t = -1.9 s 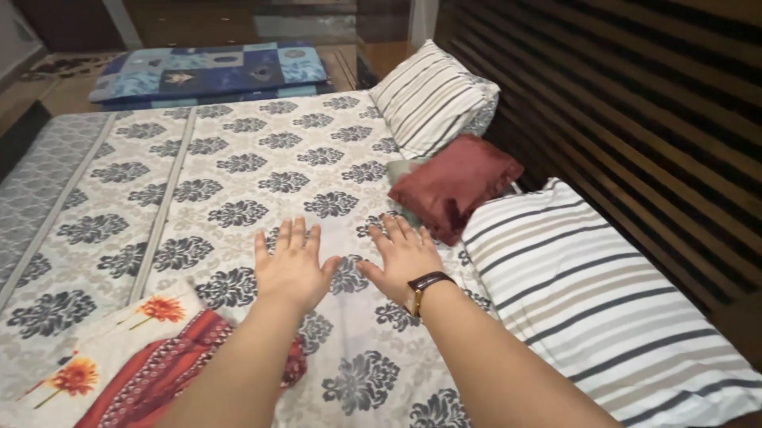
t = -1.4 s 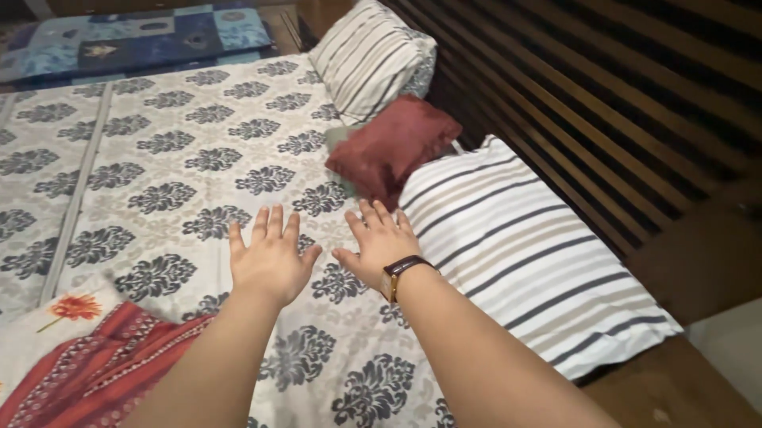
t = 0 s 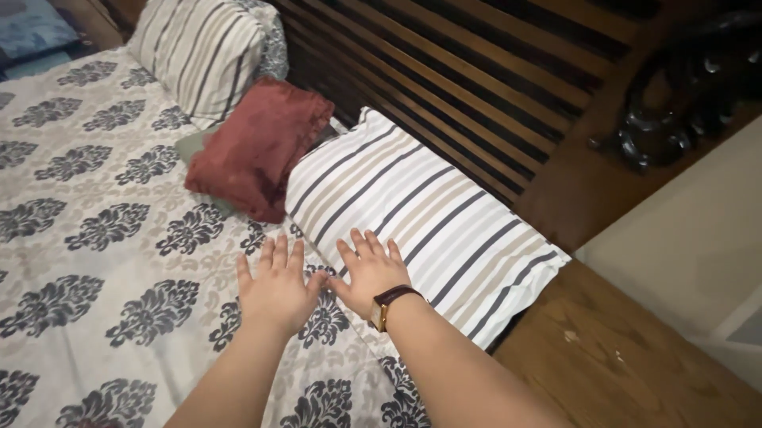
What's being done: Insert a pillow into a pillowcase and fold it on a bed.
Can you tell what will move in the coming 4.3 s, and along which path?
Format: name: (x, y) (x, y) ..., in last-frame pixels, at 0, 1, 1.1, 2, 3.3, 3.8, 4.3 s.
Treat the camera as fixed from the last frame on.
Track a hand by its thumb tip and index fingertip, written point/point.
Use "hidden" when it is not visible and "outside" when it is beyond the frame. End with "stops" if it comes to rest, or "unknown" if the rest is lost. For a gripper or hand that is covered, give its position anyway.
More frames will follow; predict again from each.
white striped pillowcase: (417, 220) (417, 220) (417, 220) (417, 220) (371, 181) (309, 175) (233, 326)
left hand: (322, 274)/(295, 240) (387, 235)/(362, 218) (389, 239)/(364, 221) (420, 234)/(397, 203) (407, 198)/(383, 176) (326, 193)/(306, 184) (191, 294)/(180, 279)
right hand: (328, 279)/(341, 239) (395, 226)/(407, 200) (398, 222)/(411, 196) (423, 196)/(454, 162) (413, 182)/(437, 173) (331, 193)/(335, 192) (197, 224)/(202, 214)

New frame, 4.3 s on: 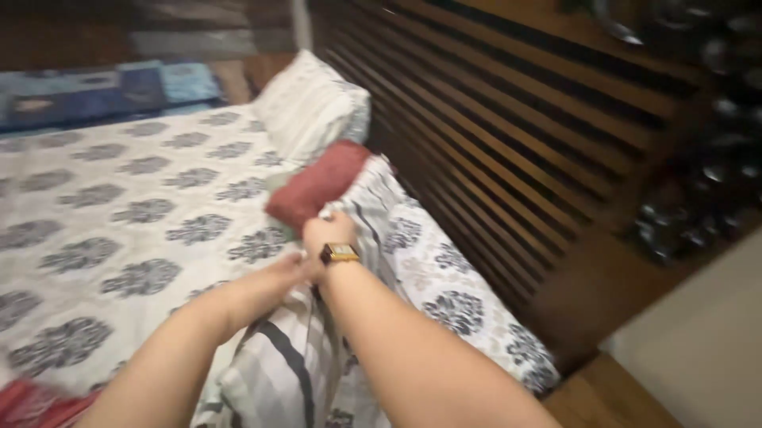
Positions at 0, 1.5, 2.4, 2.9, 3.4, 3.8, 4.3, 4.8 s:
white striped pillowcase: (316, 315) (163, 420) (270, 345) (261, 353) (273, 348) (275, 319) (196, 245) (85, 276)
left hand: (318, 265)/(300, 259) outside (207, 395)/(189, 314) (253, 373)/(240, 300) (277, 346)/(256, 318) (235, 322)/(230, 319) (93, 292)/(99, 279) unknown
right hand: (320, 224)/(322, 219) outside/(89, 369) (220, 386)/(204, 323) (284, 336)/(263, 289) (309, 332)/(315, 265) (289, 262)/(343, 212) (155, 121)/(176, 117) outside/(9, 237)

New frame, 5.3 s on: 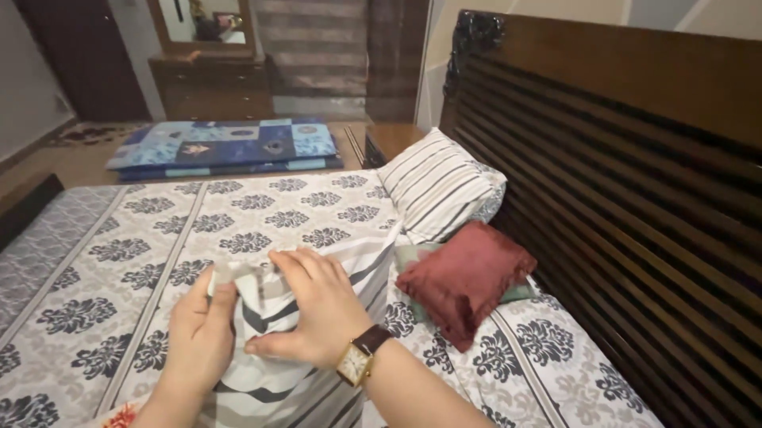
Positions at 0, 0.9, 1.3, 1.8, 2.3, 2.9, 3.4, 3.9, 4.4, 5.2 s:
white striped pillowcase: (292, 351) (295, 351) (296, 361) (259, 354) (235, 427) (239, 410) (253, 382) (241, 396) (220, 412) (226, 384)
grey and pink chevron pillow: hidden hidden hidden hidden hidden hidden hidden hidden (245, 368) (184, 317)
left hand: (230, 289)/(239, 278) (232, 287)/(249, 296) (271, 375)/(241, 340) (219, 389)/(174, 354) outside outside outside outside/(246, 410) (198, 330)/(181, 330) (179, 253)/(167, 258)
right hand: (253, 348)/(277, 256) (272, 354)/(285, 281) (274, 311)/(291, 262) outside outside outside outside (252, 353)/(252, 342) (213, 282)/(219, 277) (193, 321)/(194, 308)

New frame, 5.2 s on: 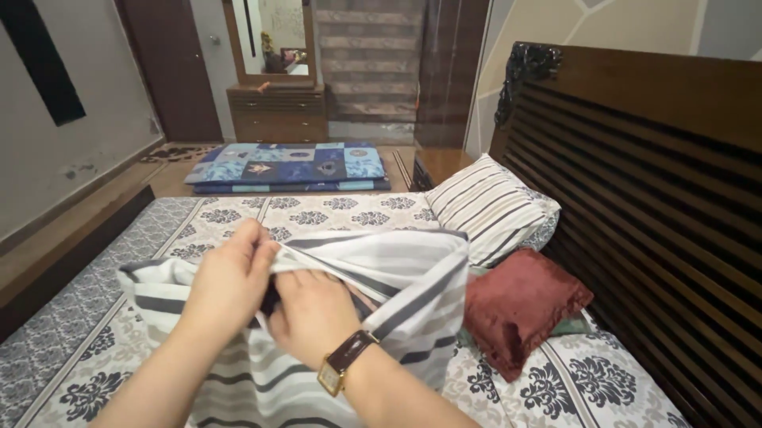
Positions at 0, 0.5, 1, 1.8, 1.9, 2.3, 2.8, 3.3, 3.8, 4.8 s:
white striped pillowcase: (304, 363) (331, 368) (356, 364) (350, 361) (352, 371) (351, 373) (353, 385) (403, 376) (410, 348) (435, 370)
grey and pink chevron pillow: (272, 300) (295, 354) (258, 342) (392, 298) (393, 302) (329, 312) (383, 319) (358, 333) (329, 354) (349, 333)
left hand: (271, 244)/(261, 248) (292, 277)/(285, 264) (264, 266)/(274, 256) (264, 272)/(258, 259) (266, 274)/(256, 264) (271, 273)/(255, 262) (254, 278)/(253, 263) (238, 296)/(240, 281) (237, 329)/(236, 324) (341, 424)/(371, 350)
right hand: (278, 304)/(280, 292) (271, 338)/(271, 309) (284, 373)/(280, 348) (266, 280)/(306, 272) (263, 285)/(299, 278) (280, 270)/(283, 280) (249, 328)/(297, 307) (235, 365)/(271, 350) (242, 397)/(244, 392) (284, 388)/(287, 362)

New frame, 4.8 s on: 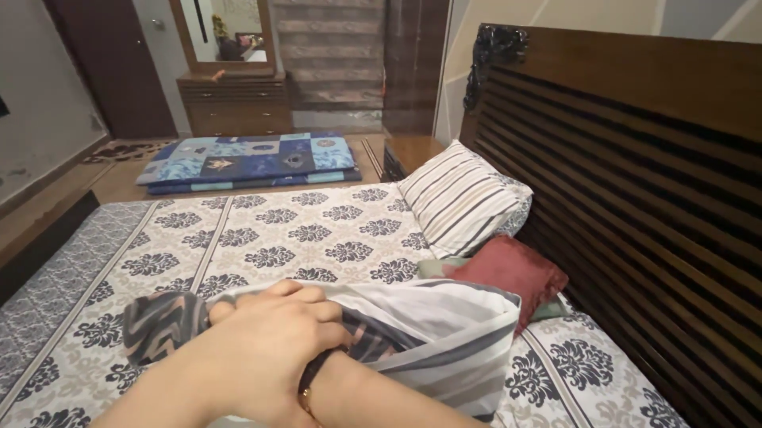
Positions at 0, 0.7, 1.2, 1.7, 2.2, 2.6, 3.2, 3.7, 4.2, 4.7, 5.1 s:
white striped pillowcase: (411, 363) (357, 387) (309, 389) (311, 385) (289, 373) (245, 370) (263, 366) (311, 372) (310, 377) (312, 409) (304, 413)
grey and pink chevron pillow: (321, 333) (358, 322) (270, 318) (209, 307) (280, 294) (235, 303) (259, 285) (268, 280) (267, 268) (287, 299) (300, 328)
left hand: outside/(342, 350) (286, 388)/(311, 287) (240, 331)/(222, 310) (311, 299)/(305, 280) (279, 286)/(272, 289) (164, 280)/(161, 294) (227, 265)/(221, 281) (296, 328)/(284, 308) (317, 328)/(292, 282) (234, 371)/(224, 363) (185, 282)/(193, 275)
right hand: (258, 394)/(260, 366) (254, 337)/(251, 309) (270, 346)/(318, 310) (301, 313)/(339, 291) (293, 320)/(341, 290) (320, 318)/(328, 289) (328, 272)/(354, 244) (294, 274)/(305, 269) (298, 263)/(309, 256) (325, 255)/(336, 251) (273, 278)/(300, 265)

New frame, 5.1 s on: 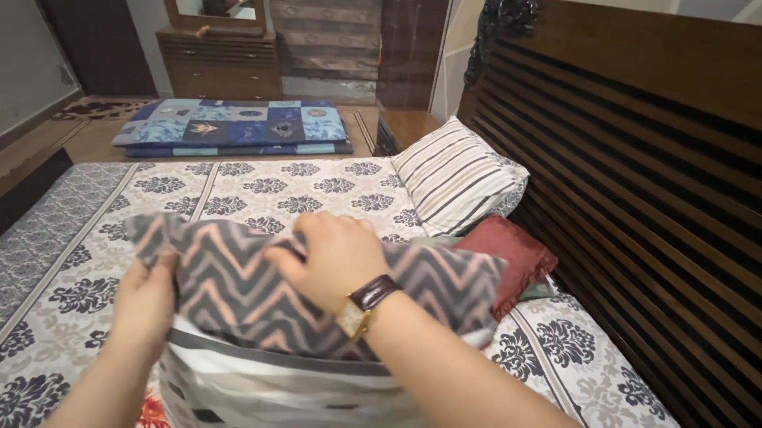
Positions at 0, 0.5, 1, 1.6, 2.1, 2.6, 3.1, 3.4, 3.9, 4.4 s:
white striped pillowcase: (298, 386) (317, 399) (317, 417) (312, 347) (312, 329) (285, 372) (302, 351) (307, 339) (307, 343) (343, 341)
grey and pink chevron pillow: (298, 303) (369, 310) (314, 298) (301, 235) (326, 215) (276, 273) (302, 265) (348, 261) stops
left hand: (172, 251)/(179, 244) (237, 338)/(247, 313) (207, 365)/(202, 352) (190, 343)/(182, 325) (237, 298)/(225, 296) (161, 407)/(179, 398) (302, 309)/(287, 286) (327, 307)/(290, 279) (347, 344)/(344, 341) (372, 291)/(391, 279)
right hand: (273, 252)/(302, 238) (263, 258)/(291, 250) (283, 261)/(302, 221) (336, 312)/(362, 264) (314, 352)/(328, 297) (320, 374)/(320, 357) (320, 369)/(312, 345) (311, 375)/(303, 350) (373, 329)/(364, 310) (367, 320)/(363, 307)

